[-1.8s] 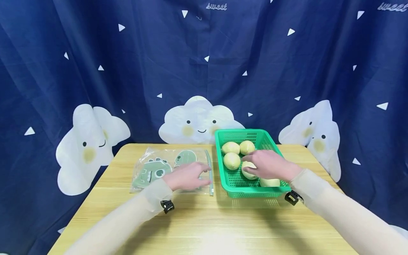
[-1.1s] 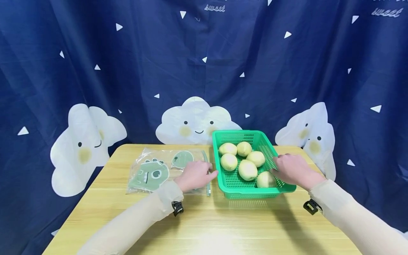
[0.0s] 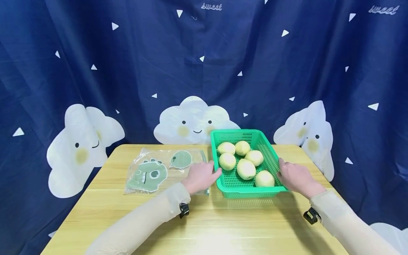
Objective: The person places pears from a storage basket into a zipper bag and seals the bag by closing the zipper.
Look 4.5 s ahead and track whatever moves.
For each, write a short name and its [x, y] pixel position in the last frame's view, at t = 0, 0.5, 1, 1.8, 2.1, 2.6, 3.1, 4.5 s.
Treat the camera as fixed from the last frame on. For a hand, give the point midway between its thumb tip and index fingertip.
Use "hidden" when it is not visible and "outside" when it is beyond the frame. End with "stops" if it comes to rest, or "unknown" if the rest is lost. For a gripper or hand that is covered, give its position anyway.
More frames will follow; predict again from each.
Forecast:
green plastic basket: [248, 163] [248, 163] [248, 163] [255, 162] [258, 162] [262, 161] [268, 161] [274, 162]
pale yellow pear: [228, 161] [228, 161] [228, 161] [234, 160] [237, 160] [242, 159] [247, 159] [254, 160]
large pale yellow pear: [246, 169] [246, 169] [246, 169] [253, 168] [257, 168] [261, 167] [266, 167] [273, 169]
left hand: [216, 171] [217, 162] [217, 162] [225, 161] [228, 160] [233, 159] [239, 159] [246, 160]
right hand: [280, 167] [280, 166] [280, 166] [287, 167] [290, 166] [295, 165] [301, 164] [307, 165]

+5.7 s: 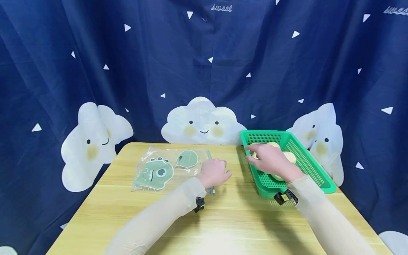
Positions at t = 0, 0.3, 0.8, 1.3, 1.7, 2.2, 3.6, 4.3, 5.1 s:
left hand: [225, 173] [221, 172] [215, 170] [208, 172] [205, 173] [203, 175] [201, 180] [202, 179] [200, 173]
right hand: [245, 154] [232, 155] [218, 156] [211, 159] [210, 164] [210, 167] [205, 162] [204, 168] [200, 176]

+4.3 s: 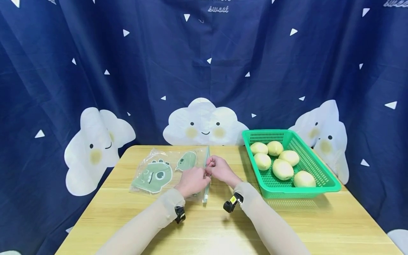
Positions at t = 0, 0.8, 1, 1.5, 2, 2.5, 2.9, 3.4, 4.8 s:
clear zipper bag with dinosaur print: [172, 171] [173, 170] [173, 170] [181, 167] [180, 166] [180, 167] [181, 168] [179, 172] [178, 174]
left hand: [204, 180] [201, 174] [200, 174] [199, 171] [196, 166] [196, 164] [203, 164] [201, 170] [207, 173]
right hand: [205, 169] [202, 177] [200, 178] [194, 180] [197, 185] [197, 187] [197, 188] [198, 192] unknown

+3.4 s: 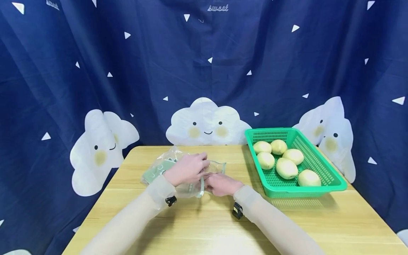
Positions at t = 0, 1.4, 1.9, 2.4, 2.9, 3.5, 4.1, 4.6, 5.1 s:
clear zipper bag with dinosaur print: [181, 172] [180, 174] [179, 176] [177, 176] stops
left hand: [203, 170] [210, 173] [210, 175] [210, 172] stops

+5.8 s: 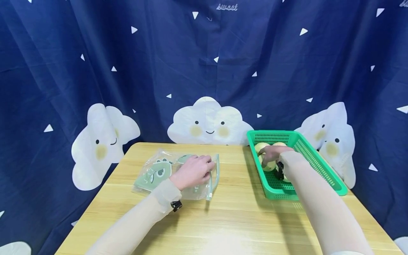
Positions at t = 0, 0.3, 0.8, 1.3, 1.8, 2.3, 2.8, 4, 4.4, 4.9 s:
pale yellow pear: [268, 162] [268, 163] [267, 156] [262, 151] [247, 152] [234, 156] [225, 162] [221, 170] [214, 171] [208, 170]
left hand: [210, 172] [209, 173] [210, 173] [211, 172] [210, 170] [210, 167] [209, 165] [209, 164] [210, 165] [212, 165]
right hand: [259, 162] [259, 163] [262, 155] [257, 150] [242, 152] [226, 157] [217, 162] [209, 170] stops

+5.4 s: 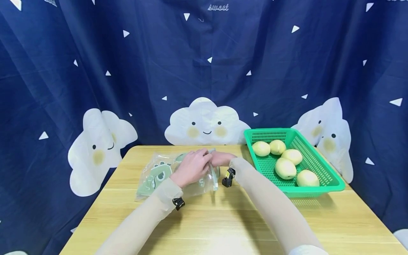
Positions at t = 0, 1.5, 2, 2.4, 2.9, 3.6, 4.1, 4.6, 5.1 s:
right hand: [204, 167] [224, 157] [241, 151] [254, 150] [267, 153] [279, 162] [278, 166] stops

